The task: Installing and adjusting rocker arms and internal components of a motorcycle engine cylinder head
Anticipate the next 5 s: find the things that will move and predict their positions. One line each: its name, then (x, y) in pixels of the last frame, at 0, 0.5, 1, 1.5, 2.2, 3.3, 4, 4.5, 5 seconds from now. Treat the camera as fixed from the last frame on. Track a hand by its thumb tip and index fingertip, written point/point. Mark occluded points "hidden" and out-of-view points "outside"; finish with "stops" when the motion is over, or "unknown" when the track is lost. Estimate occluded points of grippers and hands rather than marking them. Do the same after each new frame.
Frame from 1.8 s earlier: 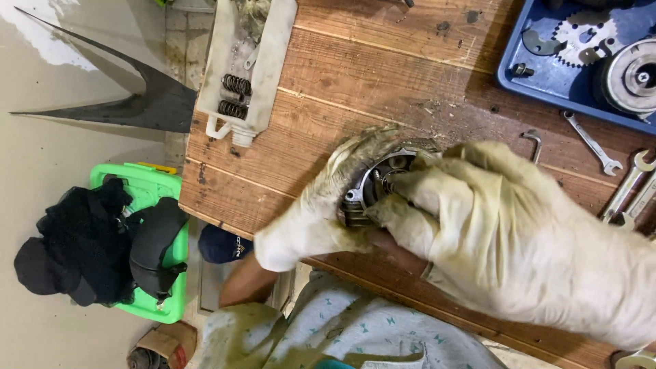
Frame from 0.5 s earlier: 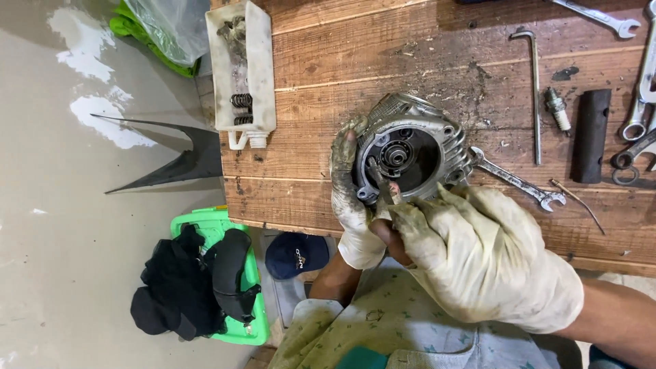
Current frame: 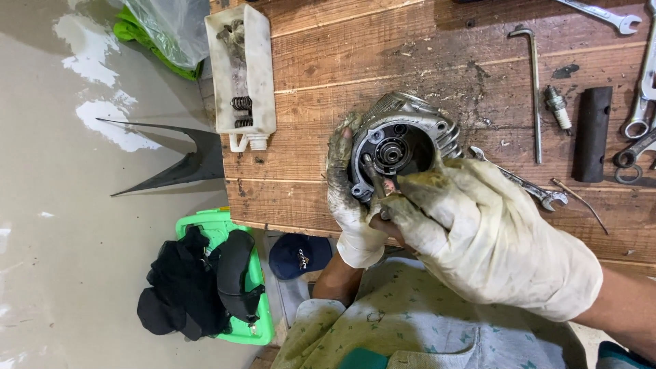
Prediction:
grey metal cylinder head: (402, 152) (399, 150) (398, 146) (397, 146) (397, 144) (394, 143) (394, 131) stops
long steel bolt: (376, 182) (369, 176) (367, 170) (364, 169) (364, 168) (362, 161) hidden hidden hidden
left hand: (370, 171)/(346, 137) (372, 172)/(346, 135) (349, 163)/(344, 130) (348, 164)/(344, 130) (343, 151)/(349, 123) (371, 164)/(348, 126) (366, 159)/(344, 132) (380, 160)/(357, 130) (379, 143)/(352, 121)
right hand: (397, 230)/(383, 196) (399, 229)/(374, 192) (400, 210)/(363, 188) (400, 209)/(359, 199) (393, 201)/(364, 184) (363, 202)/(361, 169) (357, 177)/(343, 168) (328, 179)/(335, 173) (330, 179)/(332, 170)

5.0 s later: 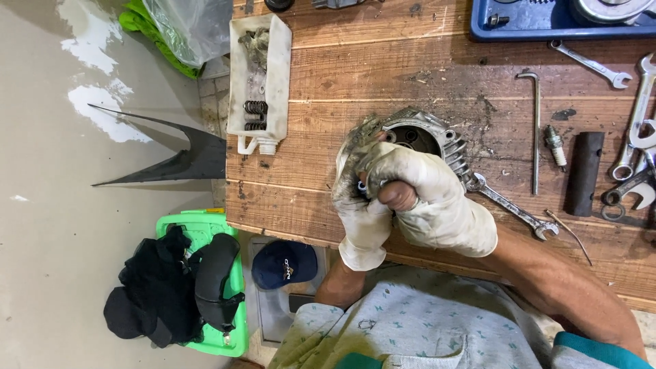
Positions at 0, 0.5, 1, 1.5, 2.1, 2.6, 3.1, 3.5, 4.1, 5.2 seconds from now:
grey metal cylinder head: (416, 150) (418, 153) (417, 153) (415, 150) (408, 161) (414, 157) (414, 161) stops
long steel bolt: hidden hidden hidden hidden (387, 177) (388, 185) (394, 193) (392, 188) (386, 184) (379, 169)
left hand: (403, 162)/(377, 138) (402, 171)/(374, 139) (396, 165)/(379, 139) (397, 164)/(373, 139) (393, 183)/(353, 134) (392, 179)/(364, 137) (395, 186)/(366, 143) (392, 186)/(367, 143) (406, 186)/(369, 146) (384, 180)/(368, 152)
right hand: (366, 191)/(361, 182) (372, 195)/(366, 191) (370, 192)/(360, 184) (368, 186)/(363, 184) (488, 189)/(459, 158) (475, 198)/(462, 185) (457, 217)/(439, 202) (460, 210)/(446, 186) (401, 212)/(397, 191) (395, 234)/(378, 188)

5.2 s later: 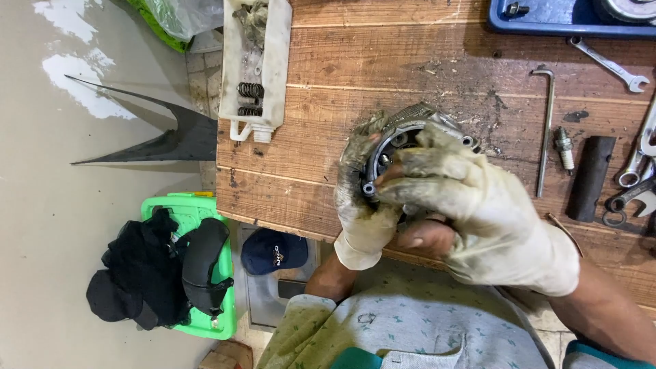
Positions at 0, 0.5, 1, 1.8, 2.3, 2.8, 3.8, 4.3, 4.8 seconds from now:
grey metal cylinder head: (417, 159) (424, 154) (426, 142) (428, 144) (422, 142) (418, 151) (417, 174) (412, 177) (428, 182)
long steel bolt: (388, 168) hidden hidden hidden hidden hidden (404, 207) (427, 216) (523, 195)
left hand: (388, 176)/(372, 145) (404, 173)/(386, 147) (409, 178)/(386, 141) (406, 174)/(390, 147) (396, 163)/(385, 143) (393, 156)/(394, 138) (397, 187)/(356, 136) (402, 223)/(357, 145) (435, 240)/(360, 171)
right hand: (403, 239)/(387, 189) (391, 220)/(378, 196) (386, 190)/(376, 185) (385, 193)/(373, 184) (379, 206)/(368, 186) (375, 178)/(374, 179) (449, 185)/(470, 129) (462, 179)/(473, 140) (461, 142)/(467, 132)

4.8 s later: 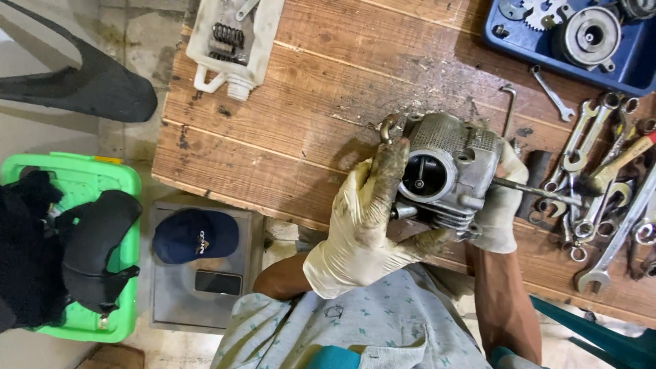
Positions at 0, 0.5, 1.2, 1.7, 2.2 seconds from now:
left hand: (447, 227)/(396, 149) (433, 196)/(417, 147) (427, 193)/(418, 145) (425, 192)/(417, 136) (419, 181)/(411, 137)
right hand: (474, 139)/(471, 132) (474, 134)/(475, 126) (473, 142)/(475, 129) (471, 149)/(474, 132) (469, 153)/(473, 132)

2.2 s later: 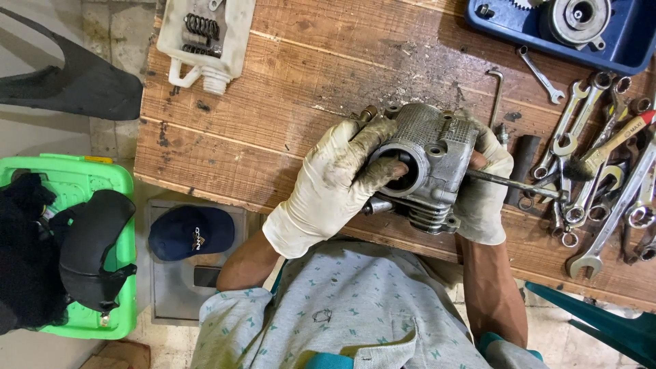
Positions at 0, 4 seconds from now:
grey metal cylinder head: (424, 165) (409, 170)
long steel bolt: (516, 184) (495, 199)
left hand: (399, 169)/(389, 124) (379, 182)/(383, 123)
right hand: (453, 139)/(457, 117) (444, 152)/(451, 125)

